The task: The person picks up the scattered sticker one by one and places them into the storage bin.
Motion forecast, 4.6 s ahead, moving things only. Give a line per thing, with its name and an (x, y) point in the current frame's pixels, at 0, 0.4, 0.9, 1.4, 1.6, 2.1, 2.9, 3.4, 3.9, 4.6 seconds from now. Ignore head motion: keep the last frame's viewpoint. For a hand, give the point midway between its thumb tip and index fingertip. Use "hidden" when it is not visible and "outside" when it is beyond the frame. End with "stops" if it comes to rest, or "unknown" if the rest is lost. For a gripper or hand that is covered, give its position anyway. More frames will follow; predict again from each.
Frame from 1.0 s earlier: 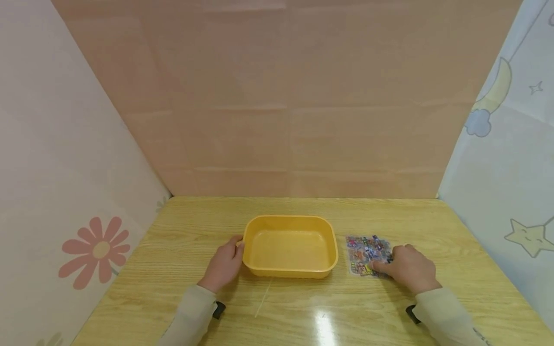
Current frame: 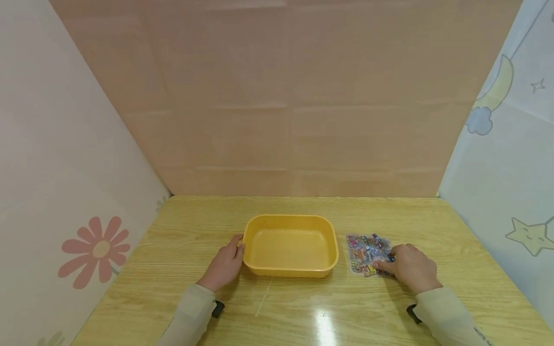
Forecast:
clear sticker sheet with sparse cartoon figures: (370, 255) (370, 255) (369, 255) (371, 254) (372, 254) (374, 254) (381, 242) (375, 235) (362, 231) (337, 233)
right hand: (389, 265) (388, 264) (385, 262) (393, 255) (397, 255) (402, 252) (409, 237) (404, 229) (390, 227) (361, 232)

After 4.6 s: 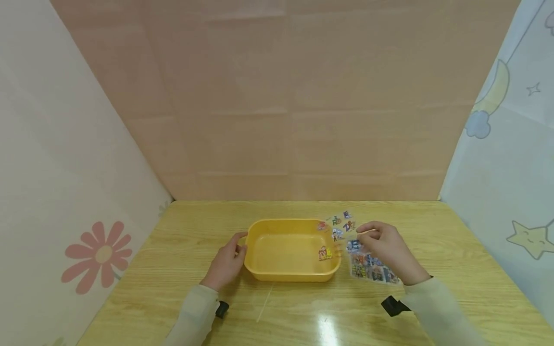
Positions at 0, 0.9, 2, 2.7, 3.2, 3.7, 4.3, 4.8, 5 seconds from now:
clear sticker sheet with sparse cartoon figures: (338, 237) (317, 245) (302, 249) (301, 251) (293, 254) (287, 255) stops
right hand: (362, 236) (334, 241) (319, 244) (317, 252) (317, 255) (320, 248) (343, 242) (369, 247) (377, 251)

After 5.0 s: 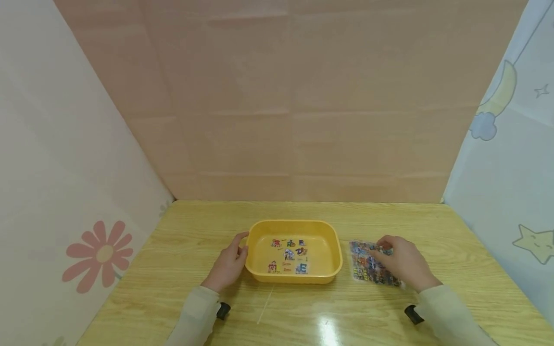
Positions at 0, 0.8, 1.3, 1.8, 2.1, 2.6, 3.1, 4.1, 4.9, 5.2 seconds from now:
right hand: (379, 253) (387, 257) (386, 259) (385, 260) (385, 260) (385, 260) (391, 259) (401, 257) (397, 249) (398, 248)

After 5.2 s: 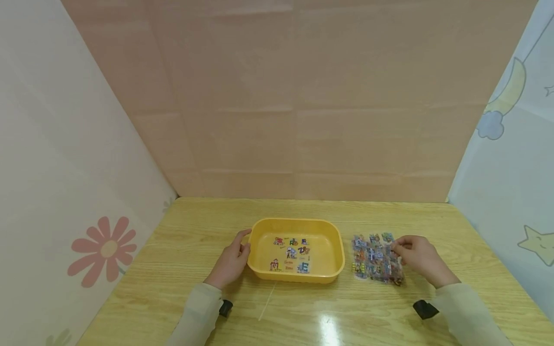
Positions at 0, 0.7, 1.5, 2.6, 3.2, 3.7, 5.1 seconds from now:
clear sticker sheet with rows of cartoon figures: (376, 256) (374, 249) (371, 246) (350, 244) (338, 242) (325, 243) (308, 251)
right hand: (401, 248) (400, 245) (396, 240) (373, 237) (362, 234) (351, 234) (331, 239)

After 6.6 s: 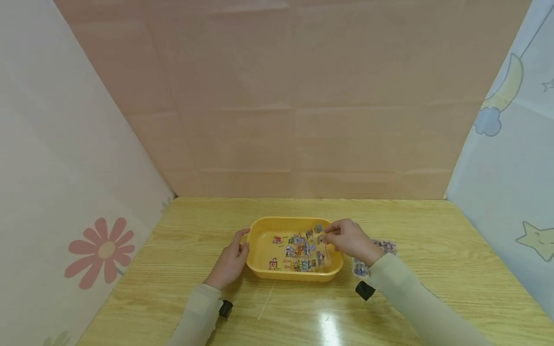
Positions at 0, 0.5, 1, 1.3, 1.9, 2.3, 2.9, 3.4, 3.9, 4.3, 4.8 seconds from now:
clear sticker sheet with rows of cartoon figures: (306, 250) (288, 254) stops
right hand: (329, 237) (330, 239) (332, 238) (337, 236) (355, 238) (369, 243) (386, 251) (391, 253) stops

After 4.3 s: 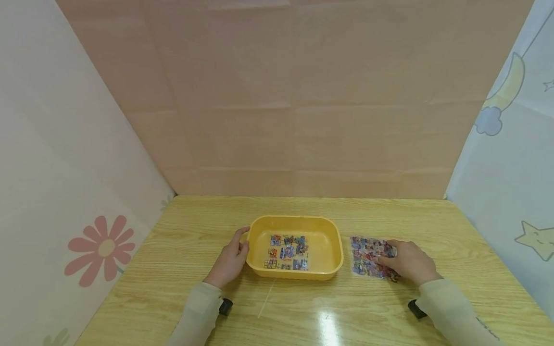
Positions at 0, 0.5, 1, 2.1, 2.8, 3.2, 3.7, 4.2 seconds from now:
right hand: (389, 253) (391, 254) (392, 254) (392, 252) (394, 251) (397, 250) stops

